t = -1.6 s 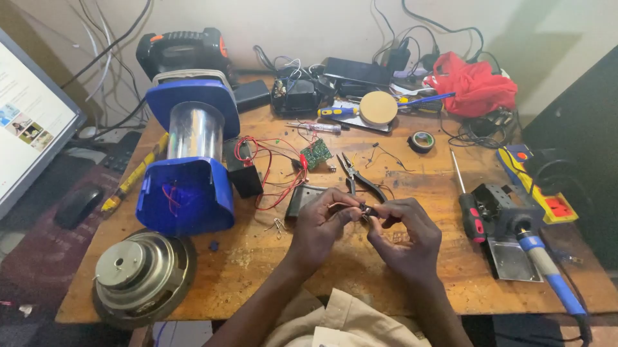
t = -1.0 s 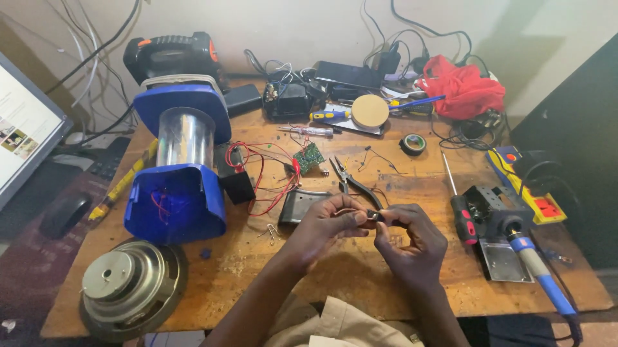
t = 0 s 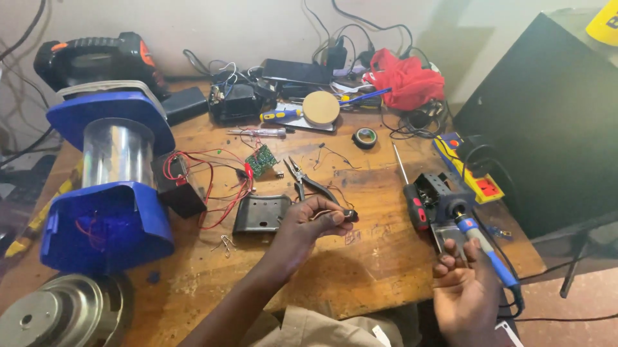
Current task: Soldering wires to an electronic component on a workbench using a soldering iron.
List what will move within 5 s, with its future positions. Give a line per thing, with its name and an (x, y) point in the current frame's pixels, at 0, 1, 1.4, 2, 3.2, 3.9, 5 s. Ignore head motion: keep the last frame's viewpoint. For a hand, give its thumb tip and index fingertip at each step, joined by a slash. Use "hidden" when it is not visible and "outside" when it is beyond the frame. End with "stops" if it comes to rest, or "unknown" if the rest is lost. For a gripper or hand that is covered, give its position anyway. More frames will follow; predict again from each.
blue and grey soldering iron: (478, 240) (499, 265) (519, 277) (412, 257) (408, 261) (412, 262) (408, 259)
small black and red switch: (351, 215) (349, 202) (346, 202) (339, 197) (341, 204) (343, 208) (336, 205)
left hand: (342, 213)/(342, 215) (342, 203)/(340, 201) (342, 204)/(337, 202) (336, 204)/(331, 204) (336, 212)/(334, 207) (336, 213)/(333, 211) (330, 210)/(328, 211)
right hand: (469, 242)/(470, 241) (502, 251)/(512, 262) (530, 270)/(534, 281) (409, 260)/(425, 254) (401, 264)/(416, 258) (412, 265)/(422, 258) (410, 260)/(417, 257)

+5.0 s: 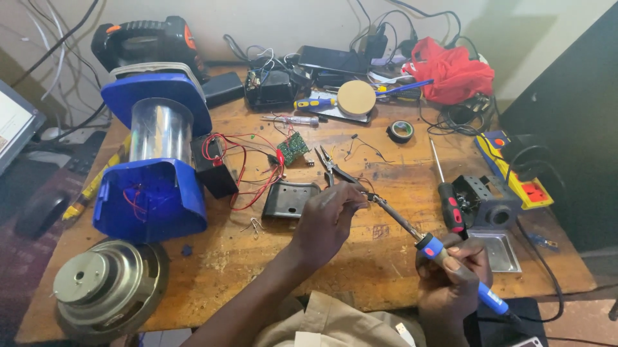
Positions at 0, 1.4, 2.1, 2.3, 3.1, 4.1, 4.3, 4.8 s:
blue and grey soldering iron: (443, 259) (416, 205) (430, 207) (429, 207) (422, 220) (431, 245) stops
small black and red switch: (370, 197) (384, 206) (397, 206) (397, 205) (388, 207) (362, 189) stops
left hand: (363, 201)/(361, 202) (370, 202)/(367, 204) (372, 200)/(375, 190) (367, 197)/(371, 194) (387, 225)/(390, 197) (356, 180)/(361, 180) stops
right hand: (445, 261)/(454, 258) (392, 215)/(423, 201) (404, 216)/(436, 203) (403, 216)/(435, 202) (387, 224)/(427, 217) (429, 245)/(439, 243) (433, 245)/(441, 246) (428, 245)/(436, 246)

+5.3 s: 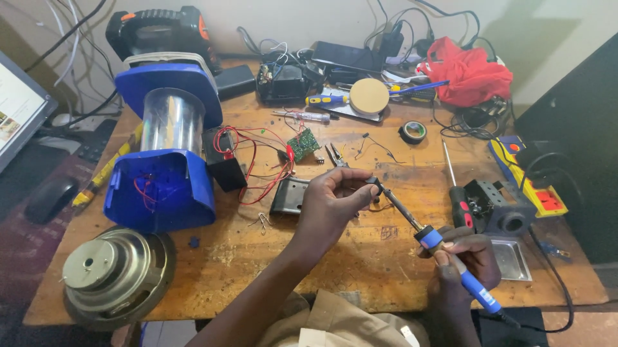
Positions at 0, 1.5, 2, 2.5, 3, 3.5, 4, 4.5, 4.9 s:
left hand: (376, 190)/(373, 177) (372, 184)/(370, 183) (370, 186)/(369, 185) (370, 186)/(369, 186) (367, 183)/(366, 183) (369, 191)/(360, 176) (367, 181)/(366, 197) stops

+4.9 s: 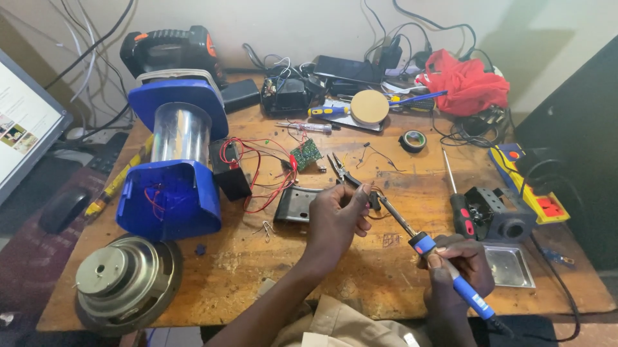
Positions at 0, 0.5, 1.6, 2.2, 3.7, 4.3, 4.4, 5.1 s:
left hand: (369, 185)/(366, 207) (367, 186)/(364, 207) (367, 189)/(365, 212) (363, 187)/(361, 209) (365, 190)/(361, 212) (364, 192)/(365, 188) (367, 195)/(364, 185) (369, 200)/(363, 182)

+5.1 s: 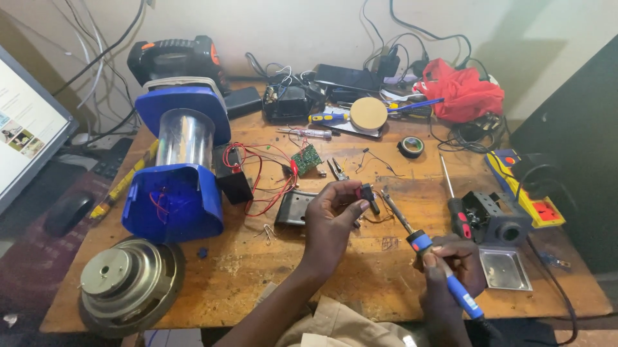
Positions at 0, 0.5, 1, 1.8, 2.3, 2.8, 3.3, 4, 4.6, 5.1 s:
blue and grey soldering iron: (431, 255) (432, 257) (435, 262) (448, 265) (487, 264) (575, 296) (534, 266) (519, 260) (514, 263) (514, 263)
small black and red switch: (365, 193) (364, 193) (366, 195) (367, 197) (370, 199) (370, 197) (368, 196) (300, 172) (302, 197) (306, 200)
left hand: (368, 203)/(362, 186) (367, 203)/(362, 187) (366, 204)/(359, 191) (365, 207)/(360, 192) (368, 207)/(365, 196) (366, 204)/(367, 192) (365, 205)/(364, 191) (297, 180)/(294, 167) (301, 200)/(308, 187) (301, 196)/(307, 190)
right hand: (429, 255)/(439, 253) (431, 256)/(438, 257) (435, 261)/(443, 263) (449, 262)/(459, 262) (491, 261)/(494, 264) (584, 295)/(568, 304) (549, 254)/(554, 263) (515, 253)/(506, 254) (318, 237)/(327, 183) (323, 214)/(321, 198)

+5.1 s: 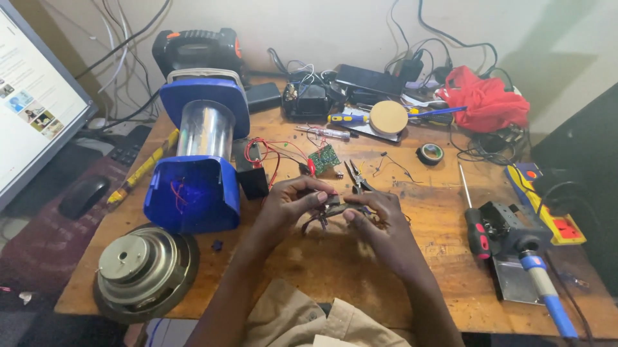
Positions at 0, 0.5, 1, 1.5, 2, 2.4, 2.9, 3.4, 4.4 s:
small black and red switch: (331, 200) hidden hidden hidden hidden (335, 197) (328, 231) (333, 224) (337, 241)
black plastic cover panel: (336, 214) (341, 213) (344, 213) (345, 214) (345, 215) (340, 217) (335, 241) (333, 243) (334, 234)
left hand: (326, 195)/(332, 189) (330, 192)/(332, 188) (331, 198)/(336, 185) (328, 203)/(335, 189) (330, 203)/(334, 186) (326, 201)/(327, 189) (326, 238)/(333, 225) (326, 229)/(334, 220) (335, 248)/(340, 241)
right hand: (348, 215)/(345, 199) (357, 205)/(350, 216) (360, 205)/(353, 227) (364, 205)/(355, 216) (365, 204)/(355, 215) (368, 206)/(360, 200) (347, 270)/(345, 241) (346, 263)/(342, 242) (340, 249)/(336, 234)

